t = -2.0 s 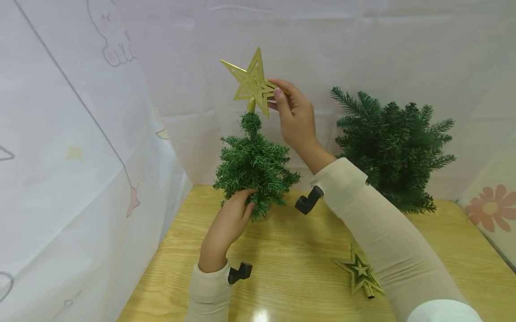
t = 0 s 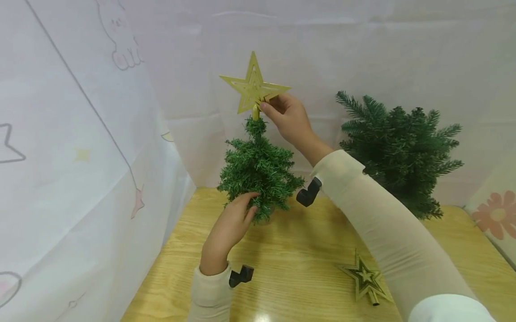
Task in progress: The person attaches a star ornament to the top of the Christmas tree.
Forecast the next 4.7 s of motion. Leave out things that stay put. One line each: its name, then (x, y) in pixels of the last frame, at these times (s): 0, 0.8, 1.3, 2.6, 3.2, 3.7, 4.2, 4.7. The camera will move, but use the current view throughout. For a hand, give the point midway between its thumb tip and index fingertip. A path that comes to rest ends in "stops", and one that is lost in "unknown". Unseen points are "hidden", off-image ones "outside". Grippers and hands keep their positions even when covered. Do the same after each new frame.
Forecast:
right hand: (253, 102) (253, 105) (254, 107) (249, 110) (249, 112) (249, 112) (250, 110) (264, 114)

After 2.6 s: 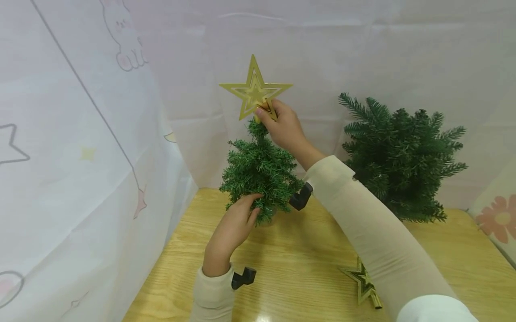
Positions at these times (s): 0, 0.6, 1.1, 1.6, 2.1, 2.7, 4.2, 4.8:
left hand: (255, 203) (257, 203) (257, 203) (257, 203) (258, 202) (259, 199) (292, 198) (305, 201)
right hand: (252, 111) (252, 114) (252, 113) (253, 111) (266, 115) (289, 141) (325, 219) (337, 231)

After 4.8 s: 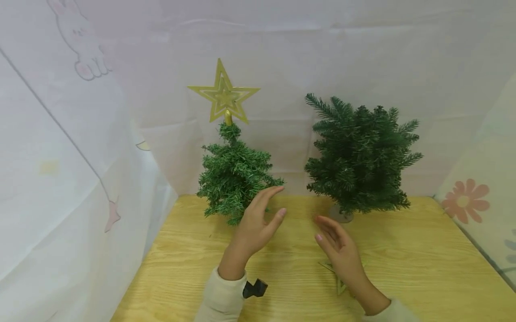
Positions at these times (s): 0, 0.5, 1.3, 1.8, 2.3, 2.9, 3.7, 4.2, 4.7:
left hand: (278, 199) (285, 197) (299, 195) (310, 192) (314, 190) (315, 194) (313, 198) stops
right hand: (312, 226) (322, 232) (348, 242) (354, 250) (353, 251) (349, 258) (349, 263) (347, 266) (345, 267)

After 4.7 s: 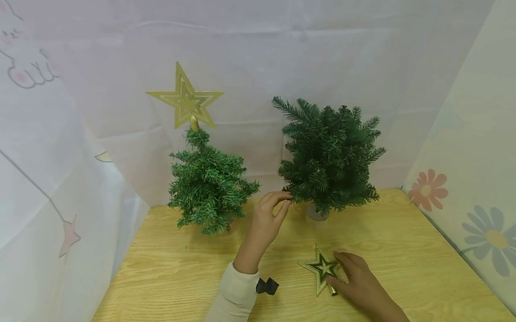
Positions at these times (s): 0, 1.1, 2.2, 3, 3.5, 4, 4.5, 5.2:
gold star tree topper: (323, 268) (323, 270) (328, 269) (331, 263) (333, 260) (333, 257) stops
right hand: (323, 265) (319, 267) (323, 261) (325, 259) (331, 257) stops

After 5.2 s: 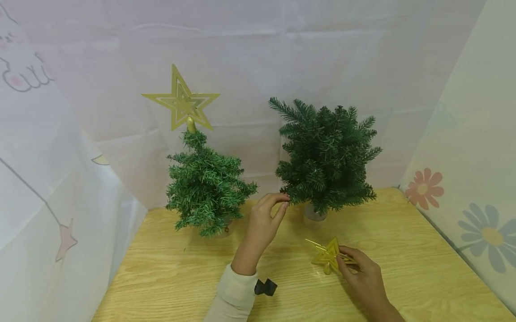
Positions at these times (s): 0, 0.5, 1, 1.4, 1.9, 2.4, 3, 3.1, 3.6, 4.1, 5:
gold star tree topper: (330, 256) (329, 256) (329, 255) (328, 255) (328, 255) (328, 255) (330, 253) (330, 253) (332, 251) (334, 249) (339, 236)
right hand: (330, 256) (330, 257) (330, 257) (329, 258) (329, 257) (329, 257) (332, 255) (332, 255) (334, 255) (338, 253) (345, 239)

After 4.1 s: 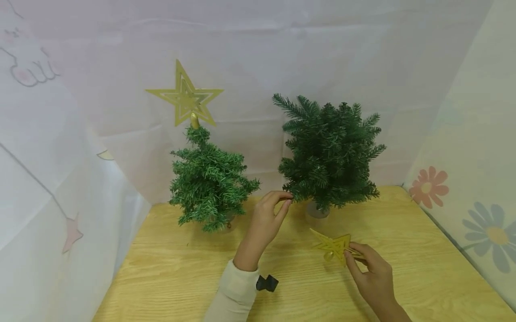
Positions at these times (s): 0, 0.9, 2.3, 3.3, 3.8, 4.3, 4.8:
gold star tree topper: (336, 246) (341, 233) (333, 209) (332, 192) (335, 182) (339, 171) (343, 162)
right hand: (339, 250) (347, 237) (339, 212) (340, 193) (344, 185) (348, 173) (354, 164)

